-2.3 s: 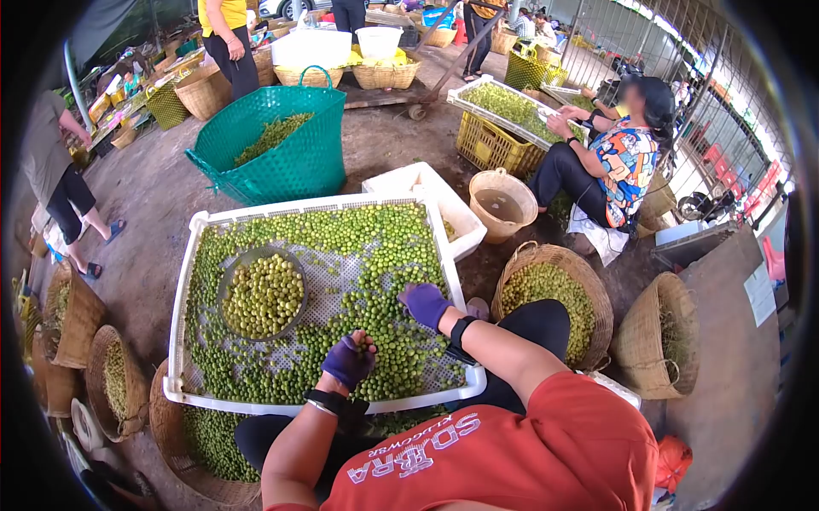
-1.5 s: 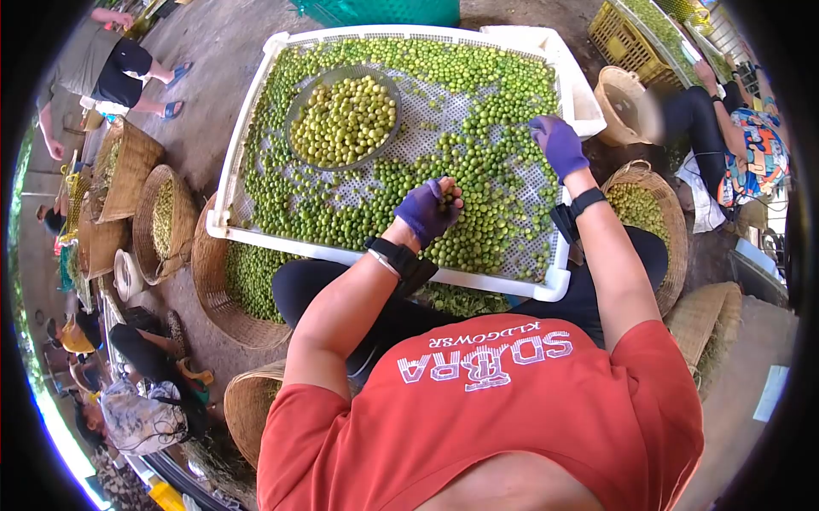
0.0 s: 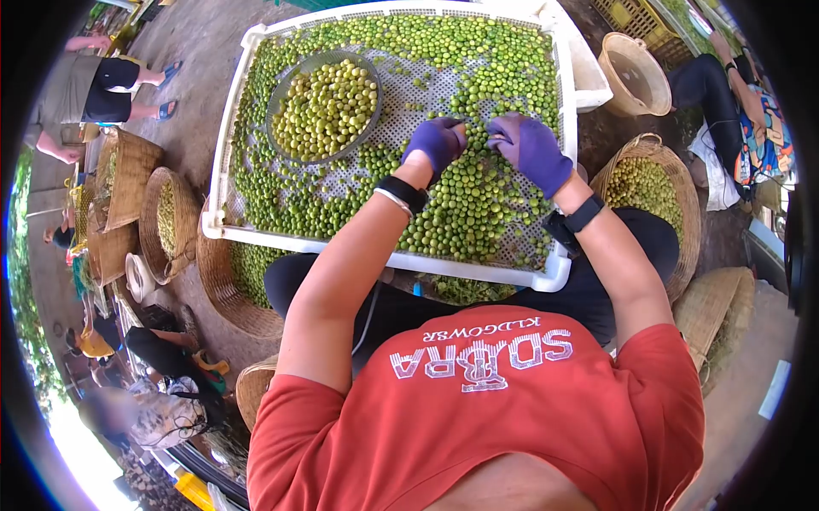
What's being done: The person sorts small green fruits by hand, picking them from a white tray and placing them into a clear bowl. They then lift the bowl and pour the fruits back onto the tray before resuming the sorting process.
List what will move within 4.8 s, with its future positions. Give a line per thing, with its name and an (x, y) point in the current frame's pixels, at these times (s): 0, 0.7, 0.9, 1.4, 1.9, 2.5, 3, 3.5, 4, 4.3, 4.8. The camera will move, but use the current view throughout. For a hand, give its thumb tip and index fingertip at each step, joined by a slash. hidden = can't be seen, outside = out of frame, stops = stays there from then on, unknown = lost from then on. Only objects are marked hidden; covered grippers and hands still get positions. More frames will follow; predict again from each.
handful of small green fruits: hidden (402, 159) (401, 154) (410, 151) (408, 149) (410, 151) (407, 151) (392, 145) (317, 108) hidden hidden
left hand: (462, 135)/(462, 132) (396, 140)/(401, 145) (395, 136)/(401, 142) (406, 138)/(409, 142) (403, 134)/(408, 139) (406, 134)/(412, 142) (404, 135)/(411, 143) (378, 126)/(391, 130) (318, 98)/(311, 93) (392, 181)/(397, 169) (402, 213)/(411, 206)
right hand: (493, 140)/(491, 129) (486, 80)/(487, 75) (495, 64)/(495, 60) (486, 43)/(487, 42) (488, 69)/(491, 66) (458, 62)/(458, 57) (442, 74)/(438, 71) (426, 97)/(420, 94) (427, 123)/(427, 115) (381, 115)/(375, 92) (524, 211)/(519, 197)

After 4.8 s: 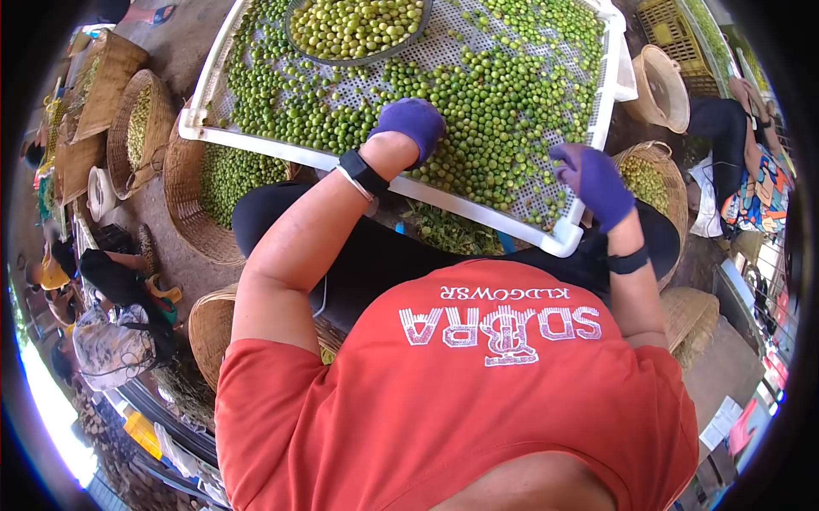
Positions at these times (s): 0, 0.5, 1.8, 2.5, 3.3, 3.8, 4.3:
left hand: (424, 137)/(433, 134) (475, 169)/(490, 155) (463, 118)/(467, 116) (444, 131)/(458, 116) (437, 170)/(441, 167) (443, 170)/(438, 168) (403, 119)/(409, 108)
right hand: (560, 167)/(556, 153) (556, 178)/(556, 161) (508, 152)/(504, 146) (524, 157)/(525, 151) (485, 164)/(479, 159) (495, 193)/(494, 188) (464, 133)/(463, 128)

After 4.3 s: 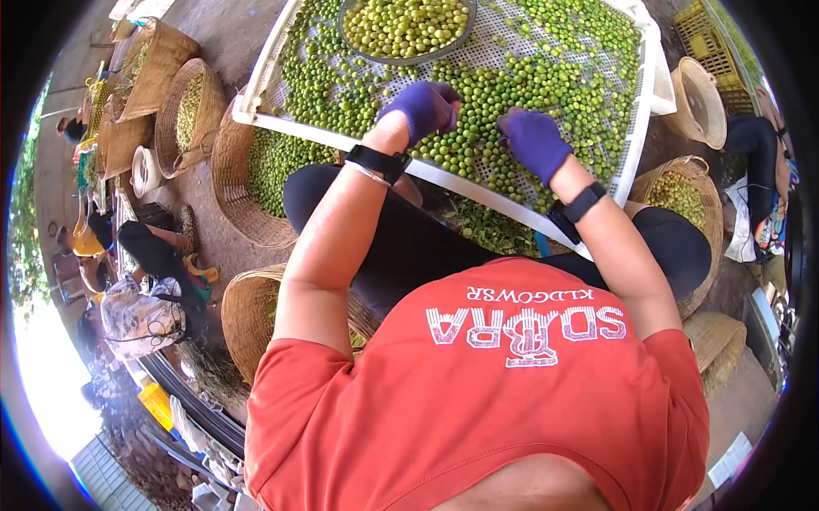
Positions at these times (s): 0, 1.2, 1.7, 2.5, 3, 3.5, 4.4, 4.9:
handful of small green fruits: hidden hidden hidden (499, 102) (494, 84) (490, 87) (498, 96) (502, 93)
left hand: (449, 116)/(456, 107) (477, 168)/(469, 164) (506, 107)/(501, 105) (497, 84)/(504, 90) (494, 66)/(498, 73) (492, 71)/(497, 79) (501, 77)/(505, 87) (504, 75)/(508, 88)
right hand: (507, 134)/(506, 129) (509, 171)/(509, 171) (517, 162)/(515, 156) (567, 73)/(572, 55) (536, 6)/outside outside outside outside

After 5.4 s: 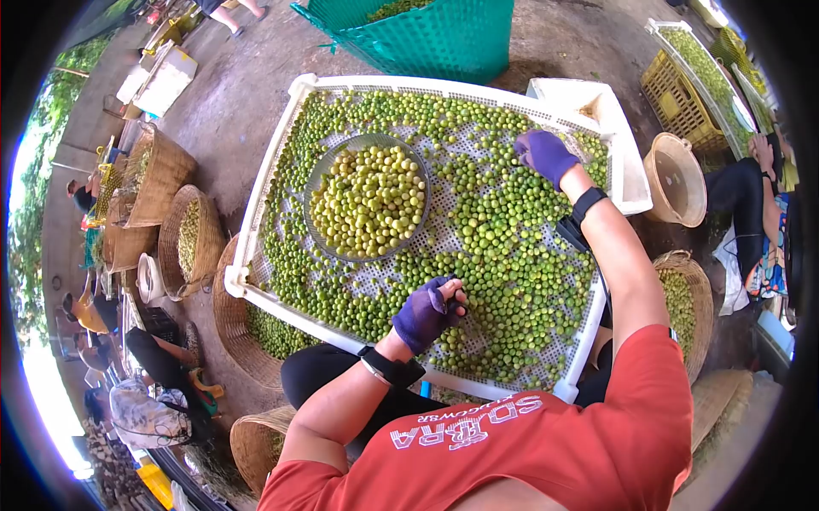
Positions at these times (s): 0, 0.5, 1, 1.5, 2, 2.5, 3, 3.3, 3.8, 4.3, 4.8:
left hand: (456, 281)/(461, 288) (453, 280)/(462, 288) (440, 270)/(454, 276) (441, 274)/(452, 276) (448, 280)/(458, 285) (461, 310)/(461, 287) (462, 318)/(462, 284) (464, 318)/(464, 283) (465, 315)/(466, 283) (456, 289)/(463, 286) (453, 285)/(462, 288)
right hand: (521, 152)/(523, 149) (508, 158)/(511, 155) (502, 180)/(501, 177) (479, 189)/(475, 179) (486, 159)/(483, 144) (503, 137)/(498, 129) (512, 145)/(508, 140) (529, 135)/(524, 131) (506, 155)/(503, 149) (482, 161)/(481, 151) (469, 150)/(469, 146)

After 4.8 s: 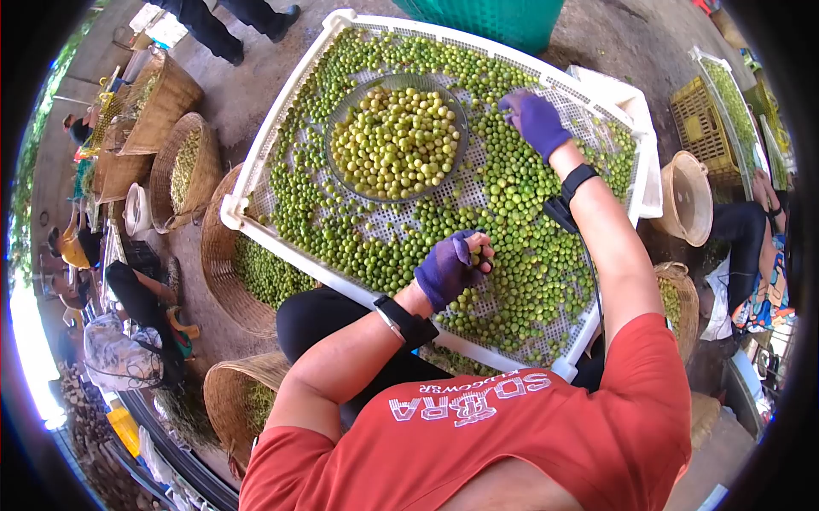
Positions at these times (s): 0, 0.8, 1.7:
left hand: (483, 239)/(489, 245) (483, 244)/(488, 256) (477, 263)/(489, 246)
right hand: (511, 112)/(511, 108) (480, 110)/(481, 111) (479, 226)/(474, 214)

